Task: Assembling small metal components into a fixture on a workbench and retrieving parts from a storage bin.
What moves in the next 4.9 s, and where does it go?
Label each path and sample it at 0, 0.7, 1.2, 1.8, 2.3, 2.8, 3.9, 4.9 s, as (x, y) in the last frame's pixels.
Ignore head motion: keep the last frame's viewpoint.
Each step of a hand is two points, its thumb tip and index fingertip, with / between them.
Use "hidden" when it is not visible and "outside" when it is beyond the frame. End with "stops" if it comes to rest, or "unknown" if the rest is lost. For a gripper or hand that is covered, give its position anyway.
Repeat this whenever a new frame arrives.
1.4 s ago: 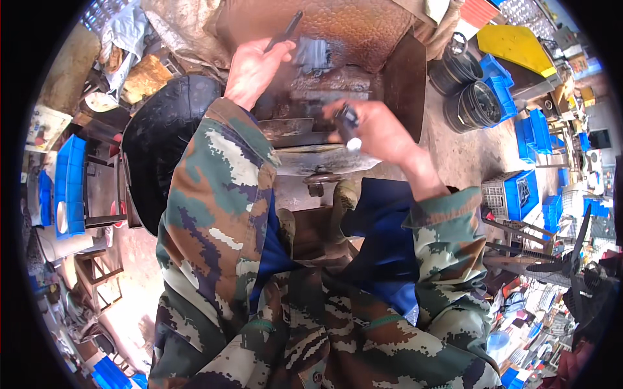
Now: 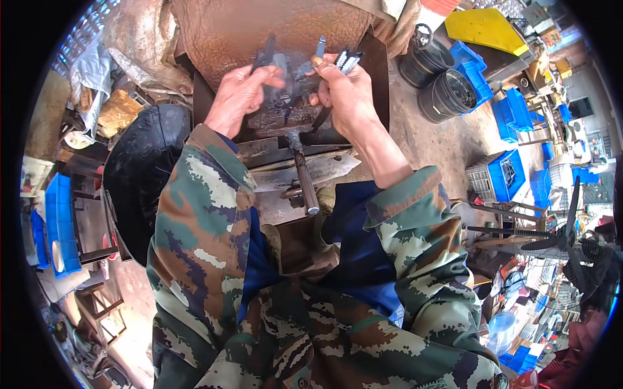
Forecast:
metal fixture with rod handle: (293, 134) (293, 134) (293, 134) (293, 134) (296, 134) (285, 84) (284, 72) (277, 77)
bunch of dark metal blanks: (341, 70) (367, 105) (354, 108) (343, 116) (319, 170) (320, 63) (305, 30) (307, 60)
dark metal blade blank: (267, 51) (276, 95) (277, 98) (268, 97) (267, 95) hidden hidden hidden
dark metal blade blank: (257, 60) (268, 93) (261, 86) (251, 77) (246, 72) (255, 42) (248, 54) hidden
curved metal blade blank: (311, 60) (350, 87) hidden hidden hidden hidden hidden hidden
left hand: (271, 70)/(279, 77) (261, 105)/(266, 107) (261, 103)/(266, 98) (243, 87)/(242, 86) (241, 84)/(240, 86) (253, 54)/(255, 55) (252, 63)/(254, 63) (162, 198)/(154, 193)
right hand: (318, 60)/(316, 62) (374, 69)/(360, 74) (357, 69)/(348, 76) (317, 124)/(318, 123) (316, 179)/(299, 162) (293, 55)/(303, 57) (287, 19)/(292, 23) (284, 15)/(291, 21)

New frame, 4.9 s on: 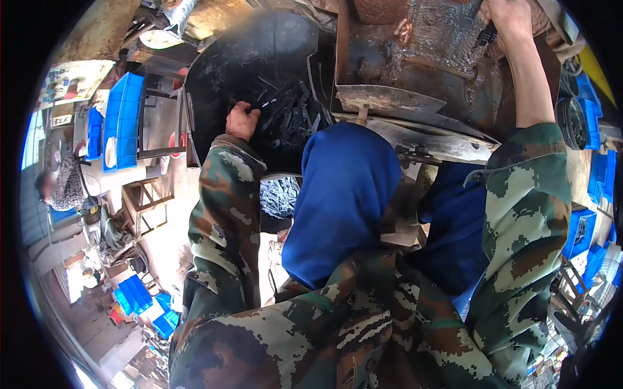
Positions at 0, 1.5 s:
left hand: (255, 111)/(246, 104) (276, 94)/(274, 89)

